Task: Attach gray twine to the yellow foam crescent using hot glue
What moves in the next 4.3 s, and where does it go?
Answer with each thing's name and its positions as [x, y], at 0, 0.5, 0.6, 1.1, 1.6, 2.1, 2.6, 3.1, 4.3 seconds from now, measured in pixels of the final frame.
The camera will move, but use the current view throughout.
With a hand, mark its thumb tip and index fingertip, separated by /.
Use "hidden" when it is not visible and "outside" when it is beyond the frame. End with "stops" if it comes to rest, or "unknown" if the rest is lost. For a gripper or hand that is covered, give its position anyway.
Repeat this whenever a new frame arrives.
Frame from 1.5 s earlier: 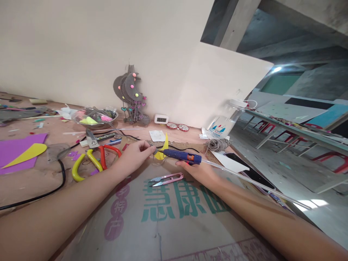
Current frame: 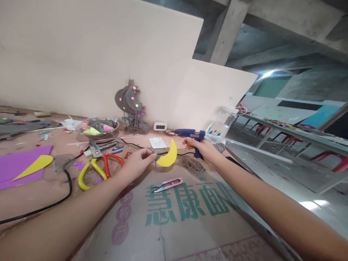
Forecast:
blue hot glue gun: [191, 134] [169, 134] stops
yellow foam crescent with gray tip: [170, 157] [170, 157] [170, 157] [166, 151] [161, 145] [164, 159] [167, 160] [170, 163] [174, 159]
length of gray twine: [192, 166] [192, 166] [192, 166] [192, 166] [190, 165] [168, 154] [167, 154] [167, 154] [187, 168]
left hand: [158, 154]/[152, 160] [157, 154]/[153, 160] [157, 154]/[152, 160] [155, 151]/[151, 155] [154, 149]/[149, 153] [157, 157]/[153, 160] [158, 160]/[154, 162] [159, 162]/[155, 164] [161, 160]/[158, 162]
right hand: [187, 138]/[185, 142] [167, 140]/[171, 141] [169, 140]/[172, 140] [177, 142]/[178, 144] [156, 167]/[156, 167] [163, 155]/[162, 156] [169, 152]/[167, 153] [170, 150]/[168, 150] [166, 155]/[161, 152]

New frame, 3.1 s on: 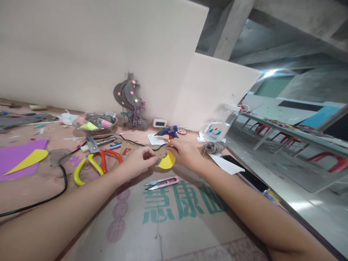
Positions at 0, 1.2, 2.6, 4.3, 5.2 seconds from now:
yellow foam crescent with gray tip: [169, 160] [174, 156] [169, 144] [152, 165] [154, 169]
length of gray twine: [166, 151] [187, 166] [184, 157] [188, 164] [176, 165]
left hand: [159, 159]/[155, 160] [160, 157]/[157, 159] [156, 151]/[153, 151] [153, 143]/[148, 151] [155, 147]/[152, 154]
right hand: [170, 147]/[168, 147] [166, 152]/[160, 149] [180, 134]/[173, 138] [215, 146]/[201, 137] [172, 140]/[174, 134]

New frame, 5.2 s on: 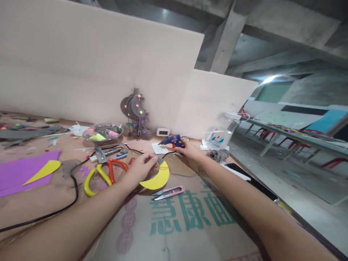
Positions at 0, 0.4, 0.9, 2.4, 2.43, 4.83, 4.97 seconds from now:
blue hot glue gun: [173, 140] [178, 139] [190, 151] [186, 172] [186, 172] [187, 169] [187, 168]
length of gray twine: [182, 175] [182, 175] [178, 174] hidden hidden [171, 175] [171, 175]
right hand: [175, 149]/[177, 143] [178, 147]/[176, 144] [185, 159]/[184, 160] [179, 178]/[184, 177] [179, 178]/[184, 177] [180, 175]/[181, 172] [180, 174]/[182, 170]

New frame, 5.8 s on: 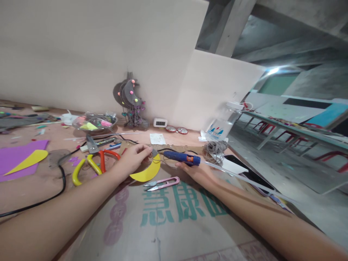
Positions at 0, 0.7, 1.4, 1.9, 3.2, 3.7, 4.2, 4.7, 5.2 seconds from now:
blue hot glue gun: [183, 157] [193, 138] [170, 132] stops
yellow foam crescent with gray tip: [151, 172] [153, 172] [153, 171] [154, 168] [153, 176] [154, 178] [154, 181] [158, 169] [163, 173]
length of gray twine: [166, 165] [170, 171] [172, 171] [167, 164] [164, 158] [164, 156] [164, 156] [173, 147] [174, 148]
left hand: [153, 148]/[150, 155] [154, 147]/[151, 155] [155, 148]/[153, 154] [153, 144]/[149, 152] [157, 153]/[151, 160] [157, 154]/[152, 161] [159, 155]/[153, 163] [153, 146]/[149, 155] [155, 152]/[158, 149]
right hand: [175, 162]/[181, 163] [186, 142]/[182, 148] [169, 138]/[172, 138] [167, 152]/[166, 147] [168, 157]/[166, 159] [168, 156]/[166, 158] [169, 155]/[166, 156] [168, 157]/[167, 161] [168, 156]/[169, 164]

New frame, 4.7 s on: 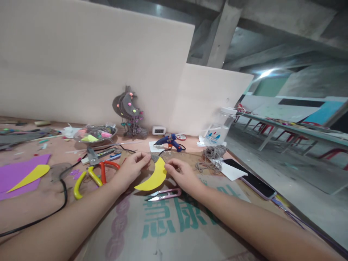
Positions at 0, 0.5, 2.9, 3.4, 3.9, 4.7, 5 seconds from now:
yellow foam crescent with gray tip: [157, 178] [162, 182] [165, 173] [164, 181] [165, 181] [160, 184] [160, 183]
length of gray twine: [171, 155] [172, 156] [186, 172] [174, 169] [167, 158] stops
left hand: [152, 156]/[149, 164] [154, 161]/[157, 157] [156, 165]/[156, 163] [155, 165]/[156, 161] [155, 163]/[157, 164] [156, 164]/[156, 168] [155, 162]/[155, 169]

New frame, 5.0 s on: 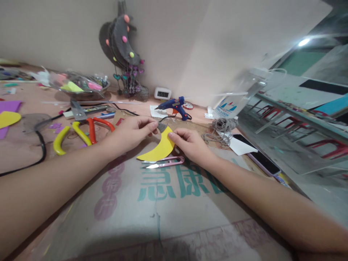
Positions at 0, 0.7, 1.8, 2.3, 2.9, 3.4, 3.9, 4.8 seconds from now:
left hand: [158, 124]/[157, 133] [156, 123]/[157, 123] [160, 127]/[161, 127] [159, 125]/[158, 131] [158, 124]/[156, 129] [156, 121]/[155, 128] [159, 123]/[156, 129] [159, 127]/[158, 128]

